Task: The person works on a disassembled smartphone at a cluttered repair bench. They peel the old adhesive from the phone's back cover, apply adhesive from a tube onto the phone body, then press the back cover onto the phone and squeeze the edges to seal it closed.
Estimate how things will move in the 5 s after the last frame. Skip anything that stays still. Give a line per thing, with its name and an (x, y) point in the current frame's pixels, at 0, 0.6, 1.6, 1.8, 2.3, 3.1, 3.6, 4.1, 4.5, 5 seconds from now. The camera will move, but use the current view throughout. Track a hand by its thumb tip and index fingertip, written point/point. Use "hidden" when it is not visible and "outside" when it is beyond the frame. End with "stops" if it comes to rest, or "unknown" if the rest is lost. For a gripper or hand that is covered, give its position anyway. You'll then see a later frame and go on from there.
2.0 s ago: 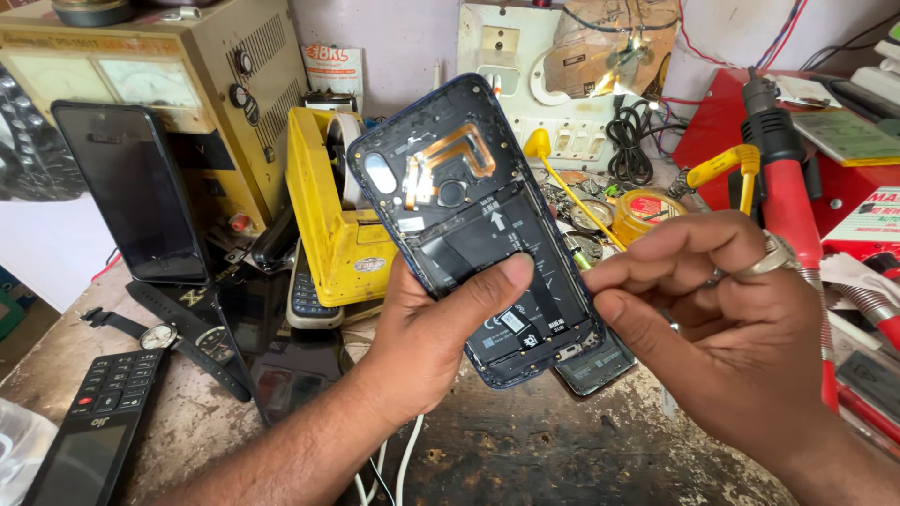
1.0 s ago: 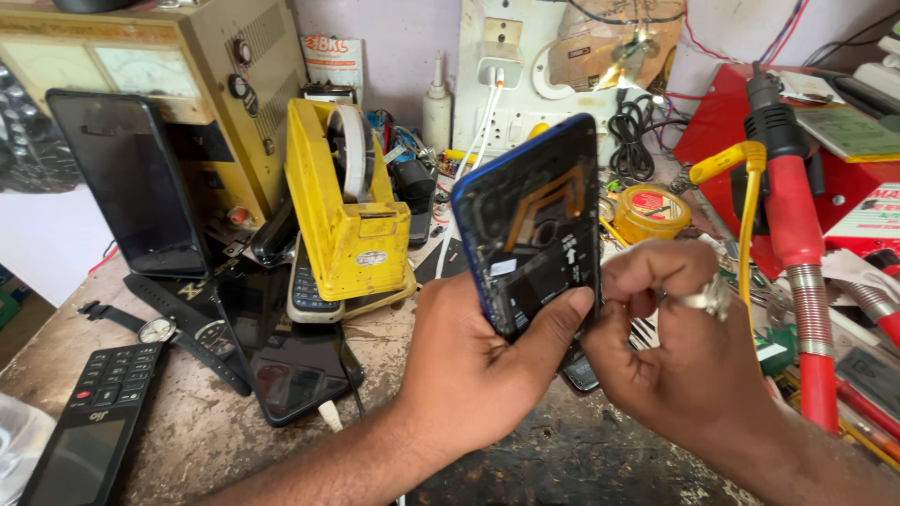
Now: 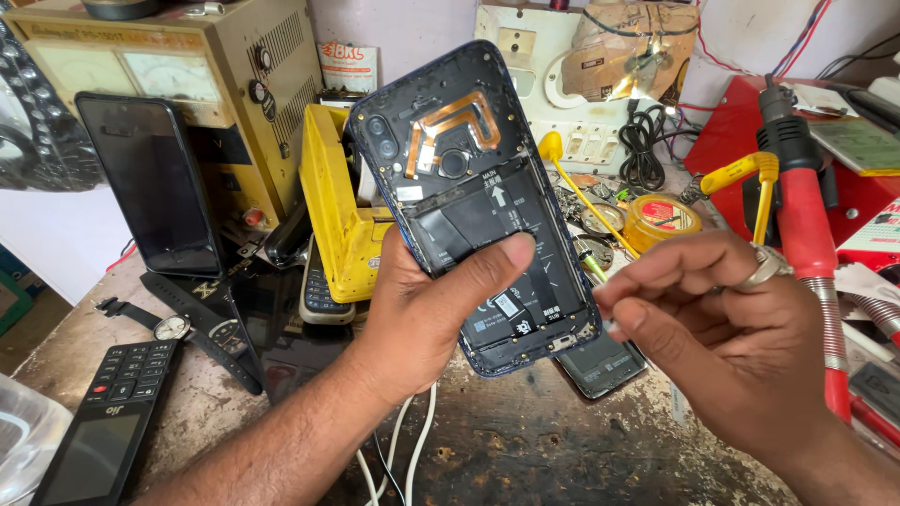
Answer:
blue smartphone body with exposed battery: (475, 211) (480, 210) (539, 263) (571, 262) (615, 258) (701, 266) (694, 299) (593, 248) (541, 229) (627, 235)
left hand: (516, 253)/(521, 228) (522, 247)/(524, 222) (581, 319)/(586, 286) (617, 323)/(627, 291) (641, 327)/(630, 336) (744, 320)/(733, 283) (729, 382)/(718, 348) (645, 299)/(636, 316) (573, 284)/(581, 269) (655, 307)/(645, 309)
right hand: (633, 312)/(639, 279) (631, 330)/(646, 282) (681, 325)/(707, 278) (698, 317)/(731, 263) (689, 297)/(738, 260) (736, 287)/(814, 258) (725, 309)/(833, 280) (667, 318)/(715, 297) (690, 252)/(663, 266) (707, 272)/(759, 219)

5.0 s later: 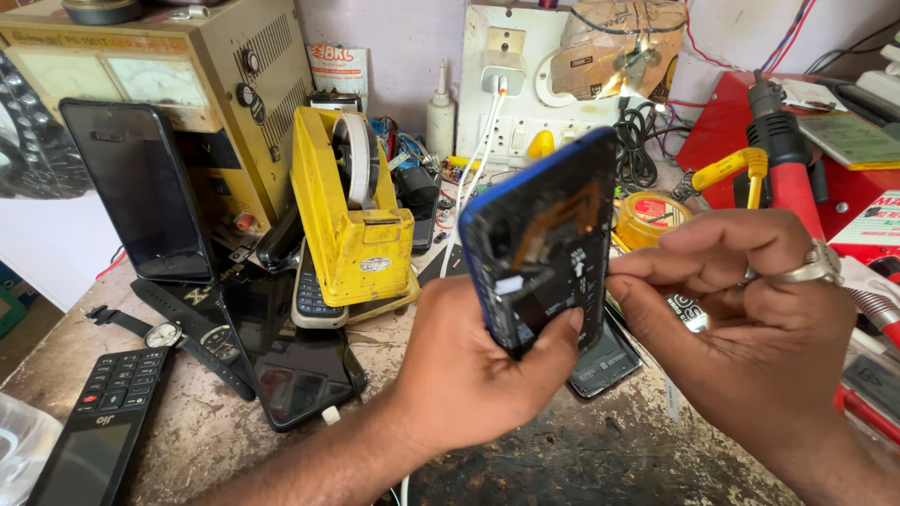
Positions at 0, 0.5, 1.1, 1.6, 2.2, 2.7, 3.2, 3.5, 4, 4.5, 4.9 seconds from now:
blue smartphone body with exposed battery: (546, 250) (572, 265) (638, 273) (581, 260) (608, 257) (546, 244) (473, 242) (471, 258) (478, 232) (610, 236) (670, 263)
left hand: (573, 326)/(562, 327) (587, 342)/(581, 320) (641, 348)/(634, 302) (598, 358)/(584, 350) (623, 328)/(624, 279) (544, 308)/(540, 280) (503, 323)/(510, 310) (513, 309)/(509, 324) (515, 310)/(528, 280) (622, 334)/(622, 313) (686, 355)/(674, 313)
right hand: (630, 288)/(676, 233) (643, 291)/(704, 243) (660, 286)/(751, 245) (666, 292)/(748, 228) (643, 274)/(745, 250) (581, 263)/(629, 247) (551, 280)/(587, 269) (549, 297)/(569, 288) (666, 280)/(638, 303) (690, 286)/(691, 259) (703, 293)/(715, 277)

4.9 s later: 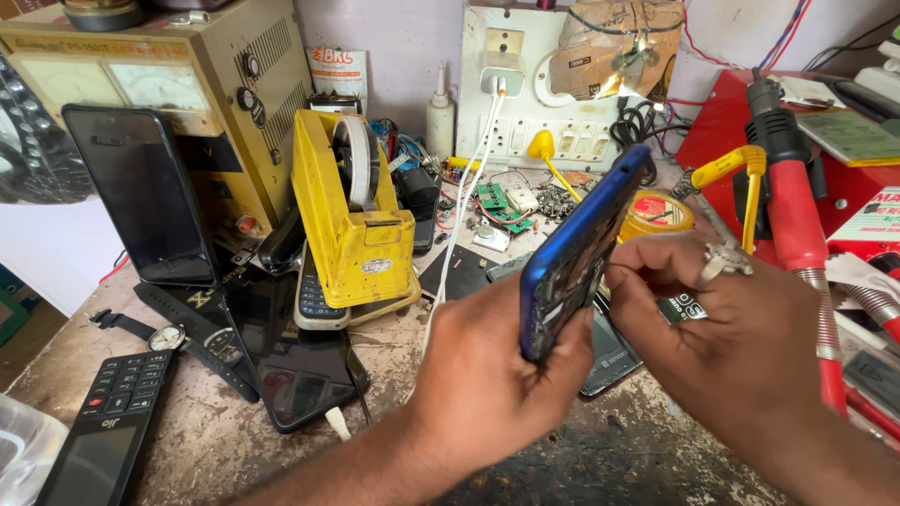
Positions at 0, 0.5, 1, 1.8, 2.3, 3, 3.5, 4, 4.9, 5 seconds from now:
blue smartphone body with exposed battery: (579, 256) (502, 237) (543, 264) (564, 204) (545, 209) (542, 229) (537, 236) (532, 246) (492, 227) (489, 225)
left hand: (589, 324)/(582, 293) (532, 294)/(546, 262) (577, 313)/(587, 274) (592, 272)/(591, 247) (530, 299)/(553, 246) (564, 322)/(565, 296) (563, 350)/(556, 324) (565, 359)/(559, 336) (368, 179)/(365, 185) (361, 165)/(354, 167)
right hand: (618, 279)/(628, 267) (618, 263)/(600, 252) (589, 347)/(554, 341) (572, 328)/(603, 307) (550, 324)/(593, 330) (567, 361)/(589, 307) (574, 394)/(607, 367) (574, 420)/(612, 407) (508, 318)/(496, 301) (509, 318)/(494, 295)

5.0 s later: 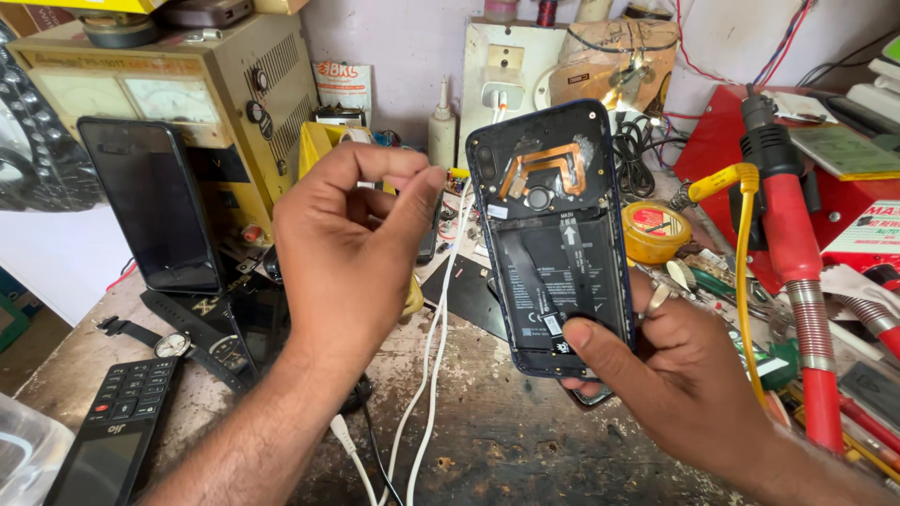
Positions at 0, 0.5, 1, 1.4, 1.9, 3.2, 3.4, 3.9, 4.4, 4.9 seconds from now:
blue smartphone body with exposed battery: (551, 239) (569, 264) (558, 256) (541, 274) (500, 292) (519, 260) (520, 255) (529, 301) (486, 323) (625, 214)
left hand: (432, 177)/(423, 179) (546, 280)/(544, 233) (552, 287)/(541, 259) (511, 302)/(497, 275) (371, 268)/(357, 285) (484, 353)/(498, 295) (494, 342)/(505, 288) (478, 328)/(466, 297) (309, 209)/(302, 249) (436, 419)/(464, 427)
right hand: (575, 335)/(555, 311) (586, 379)/(576, 357) (571, 370)/(585, 308) (554, 375)/(580, 322) (519, 385)/(530, 375) (529, 383)/(548, 332) (541, 392)/(558, 323) (539, 425)/(544, 381) (537, 399)/(516, 383) (685, 258)/(652, 228)

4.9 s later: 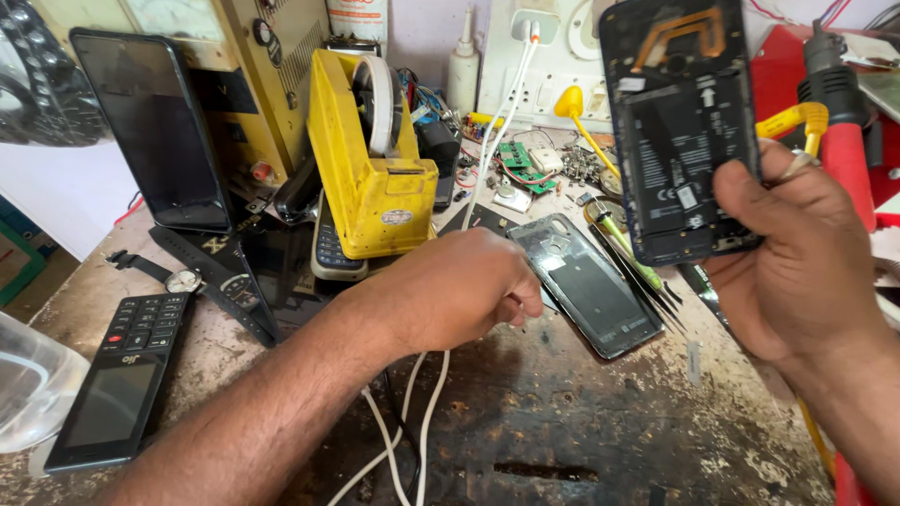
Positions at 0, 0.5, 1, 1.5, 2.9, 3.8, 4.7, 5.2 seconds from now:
blue smartphone body with exposed battery: (681, 129) (663, 135) (655, 146) (579, 283) (596, 316) (573, 371) (563, 390) (573, 396)
black phone back cover: (584, 284) (584, 284) (584, 284) (584, 284) (584, 284) (584, 284) (584, 284) (569, 268)
left hand: (492, 311)/(516, 318) (495, 291)/(504, 278) (484, 359)/(499, 291) (517, 186)/(529, 215) (513, 192)/(507, 147) (497, 209)/(509, 187) (468, 230)/(475, 229) (478, 232)/(484, 224)
right hand: (731, 167)/(704, 142) (720, 173)/(694, 153) (716, 184)/(693, 157) (662, 253)/(628, 250) (645, 404)/(561, 284) (623, 445)/(568, 308) (599, 466)/(558, 318) (582, 298)/(616, 234)

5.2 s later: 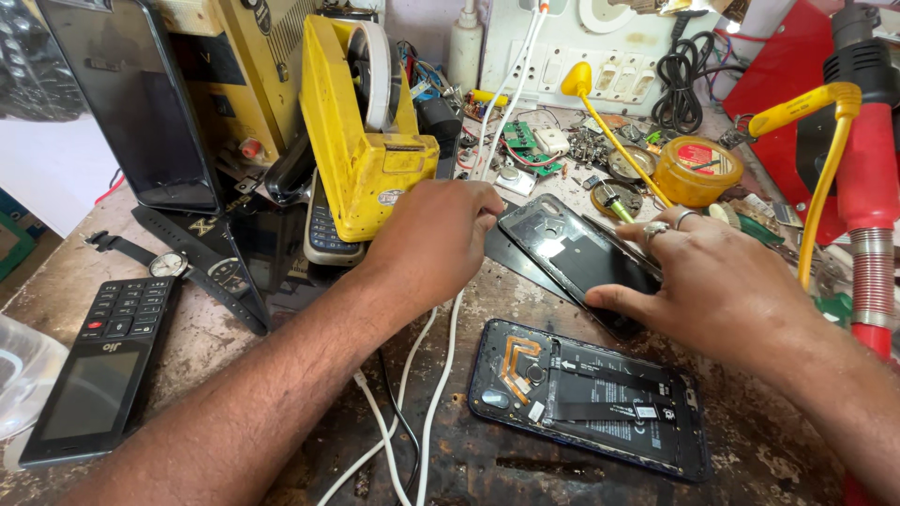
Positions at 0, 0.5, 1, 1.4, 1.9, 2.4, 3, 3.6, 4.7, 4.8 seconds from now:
black phone back cover: (579, 261) (581, 263) (591, 276) (593, 265) (605, 248) (632, 272) (647, 252) (618, 203) (615, 213) (625, 205)
left hand: (485, 223)/(491, 214) (487, 243)/(492, 194) (513, 235)/(507, 202) (520, 244)/(503, 203) (567, 215)/(579, 207) (602, 261)/(611, 246) (587, 230)/(572, 188) (527, 152)/(532, 156) (517, 140)/(524, 147) (519, 135)/(531, 142)
right hand: (591, 292)/(627, 226) (589, 296)/(612, 226) (582, 309)/(608, 234) (588, 277)/(612, 206) (675, 188)/(714, 148) (669, 209)/(729, 145) (726, 180)/(694, 189) (636, 248)/(636, 228) (609, 253)/(630, 217) (622, 245)/(639, 215)

